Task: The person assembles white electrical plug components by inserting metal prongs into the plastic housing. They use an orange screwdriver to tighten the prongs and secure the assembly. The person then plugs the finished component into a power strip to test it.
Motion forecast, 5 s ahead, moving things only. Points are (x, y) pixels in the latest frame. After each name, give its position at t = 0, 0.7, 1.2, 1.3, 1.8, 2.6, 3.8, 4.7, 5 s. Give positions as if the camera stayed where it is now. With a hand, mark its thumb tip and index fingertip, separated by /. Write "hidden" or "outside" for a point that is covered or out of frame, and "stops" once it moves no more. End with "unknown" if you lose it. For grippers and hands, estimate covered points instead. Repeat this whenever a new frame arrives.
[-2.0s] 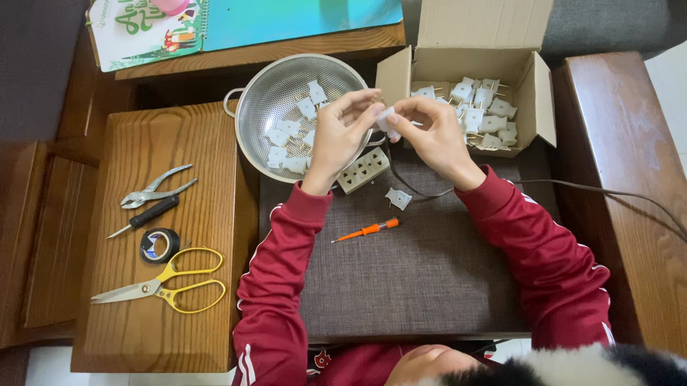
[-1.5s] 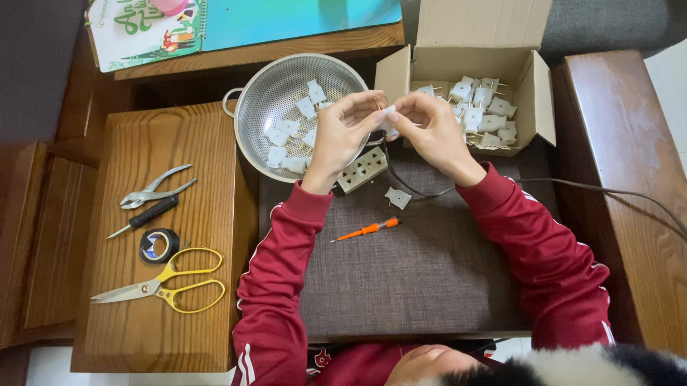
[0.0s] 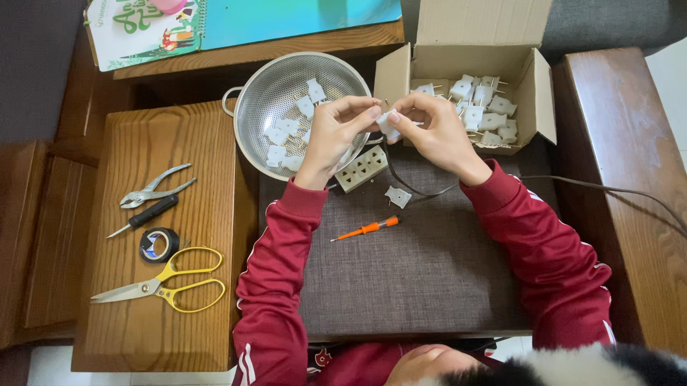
left hand: (382, 108)/(380, 99) (380, 107)/(377, 98) (392, 122)/(383, 96) (392, 120)/(383, 94) (387, 117)/(387, 91) (387, 114)/(384, 88) (385, 105)/(384, 94) (392, 112)/(385, 91) (396, 114)/(391, 92)
right hand: (388, 116)/(387, 113) (390, 115)/(388, 113) (392, 111)/(392, 107) (393, 110)/(393, 105) (393, 111)/(395, 106) (396, 109)/(396, 105) stops

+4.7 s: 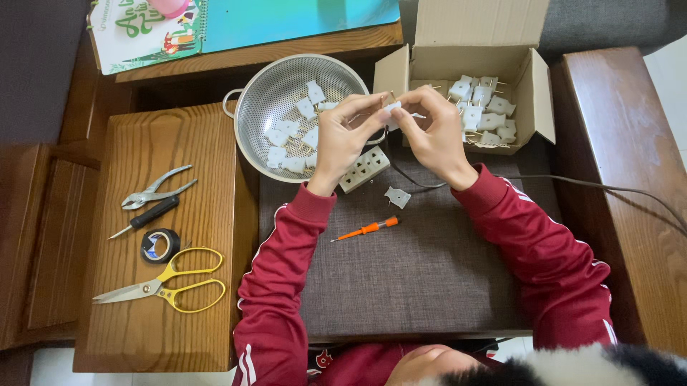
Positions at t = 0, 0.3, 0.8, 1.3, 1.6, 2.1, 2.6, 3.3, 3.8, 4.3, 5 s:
white plug body with metal prongs: (392, 115) (391, 114) (389, 113) (390, 112) (391, 113) (392, 112) (391, 112) (383, 107) (378, 106) (372, 103) (378, 106)
left hand: (390, 112)/(384, 92) (394, 114)/(389, 93) (388, 111)/(386, 92) (390, 113)/(386, 91) (390, 113)/(382, 93) (391, 113)/(390, 95) (386, 105)/(387, 94) (388, 105)/(388, 97) (375, 105)/(387, 99) (365, 99)/(379, 87) (372, 104)/(381, 88)
right hand: (396, 108)/(396, 104) (397, 108)/(397, 103) (393, 107)/(394, 102) (394, 108)/(396, 102) (397, 107)/(397, 105) (393, 112)/(399, 103) (393, 113)/(398, 104) (390, 117)/(386, 104) (381, 121)/(378, 112) (391, 113)/(392, 103) (388, 116)/(390, 112)

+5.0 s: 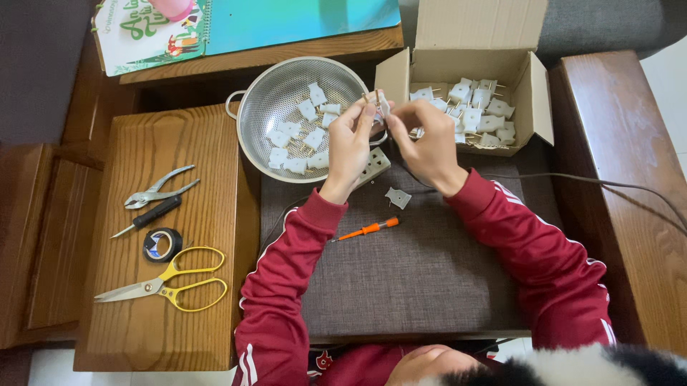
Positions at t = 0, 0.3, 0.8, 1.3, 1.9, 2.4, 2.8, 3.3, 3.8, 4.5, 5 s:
white plug body with metal prongs: (379, 107) (385, 114) stops
left hand: (373, 105)/(382, 90) (382, 111)/(391, 95) (386, 112)/(393, 95) (390, 112)/(399, 98) (384, 113)/(390, 99) (384, 112)/(387, 98) (385, 111)/(386, 98) (390, 115)/(389, 102) (389, 119)/(386, 105) (391, 114)/(385, 103) (389, 113)/(388, 102)
right hand: (389, 117)/(391, 113) (390, 116)/(388, 100) (396, 108)/(400, 104) (395, 108)/(397, 95) (393, 107)/(394, 104) (392, 109)/(390, 105) (392, 111)/(392, 91) (397, 108)/(399, 106) (396, 111)/(398, 106) (398, 109)/(397, 103) (401, 109)/(402, 105)

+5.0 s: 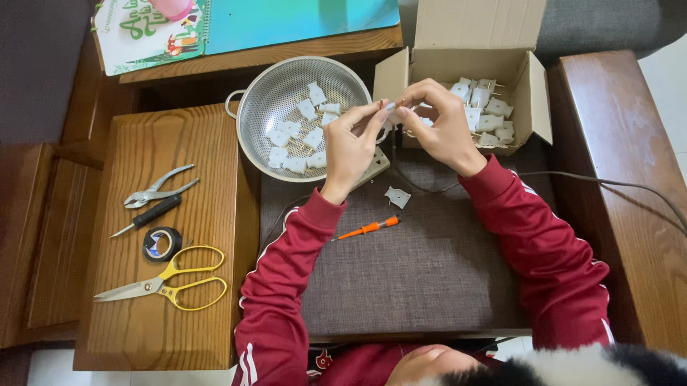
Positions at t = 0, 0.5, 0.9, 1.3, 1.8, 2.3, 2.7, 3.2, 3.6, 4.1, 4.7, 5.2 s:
left hand: (388, 112)/(387, 101) (387, 111)/(388, 104) (386, 114)/(387, 104) (387, 113)/(388, 104) (385, 114)/(381, 117) (385, 111)/(381, 111) (389, 110)/(382, 101) (385, 111)/(378, 109) (380, 110)/(376, 106) (387, 110)/(381, 102) (386, 114)/(383, 105) (390, 115)/(383, 117)
right hand: (400, 108)/(401, 104) (396, 108)/(398, 105) (396, 109)/(398, 103) (395, 107)/(388, 103) (392, 111)/(388, 109) (390, 114)/(385, 107) (392, 111)/(390, 103) (392, 110)/(390, 102) (395, 108)/(392, 100) (396, 106)/(394, 99) (395, 109)/(390, 103) (393, 113)/(388, 105)

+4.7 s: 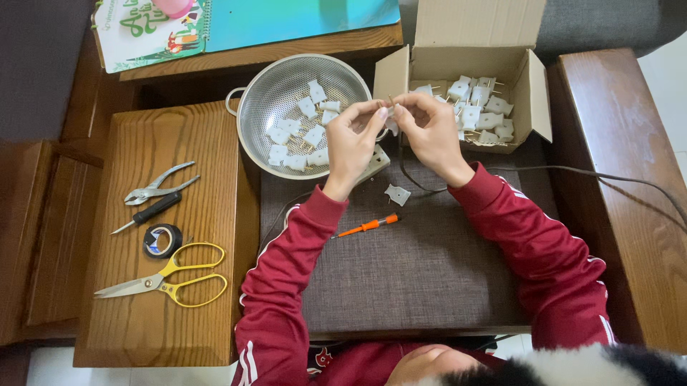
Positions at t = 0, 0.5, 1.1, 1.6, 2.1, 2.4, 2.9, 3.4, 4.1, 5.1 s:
white plug body with metal prongs: (391, 119) (391, 121) (389, 120) (388, 121) (384, 120) (382, 110) (382, 110) (381, 109) (378, 107) (369, 105)
dark electrical cable: (517, 168) (517, 167) (518, 168) (518, 168) (514, 168) (509, 153) stops
left hand: (386, 112)/(384, 103) (391, 112)/(383, 115) (387, 109)/(387, 105) (390, 109)/(393, 109) (385, 107)/(389, 107) (380, 101)/(382, 94) (376, 102)/(381, 97) (379, 102)/(384, 101) (373, 99)/(379, 100) (360, 91)/(367, 91)
right hand: (395, 106)/(391, 101) (393, 111)/(388, 103) (390, 110)/(386, 100) (392, 113)/(386, 99) (389, 113)/(383, 96) (389, 108)/(384, 110) (385, 117)/(388, 110) (388, 115)/(396, 109) (393, 114)/(386, 113) (388, 122)/(374, 115)

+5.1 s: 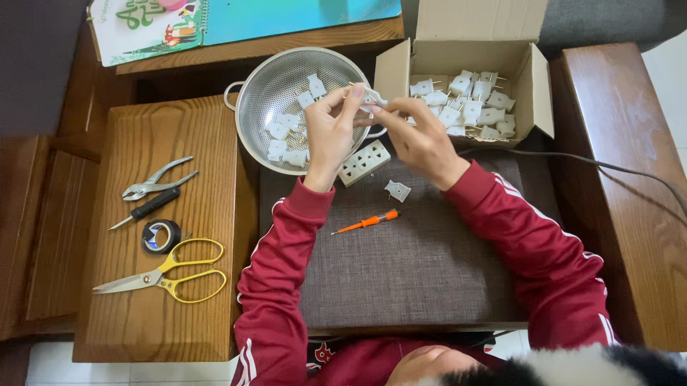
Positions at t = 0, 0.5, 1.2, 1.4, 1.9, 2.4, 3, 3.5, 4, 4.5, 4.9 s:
left hand: (360, 86)/(368, 86) (357, 84)/(366, 85) (351, 83)/(367, 87) (344, 82)/(358, 85) (360, 93)/(371, 94) (362, 94)/(373, 106) (364, 93)/(376, 103) (362, 91)/(374, 95) (362, 90)/(375, 96) (360, 90)/(373, 95) (356, 88)/(370, 92)
right hand: (389, 117)/(375, 110) (383, 115)/(382, 122) (384, 116)/(385, 113) (391, 117)/(386, 108) (572, 348)/(482, 337) (532, 343)/(492, 341) (414, 249)/(408, 240) (401, 201)/(386, 175) (398, 186)/(393, 175) (405, 179)/(395, 169) (403, 173)/(396, 168)

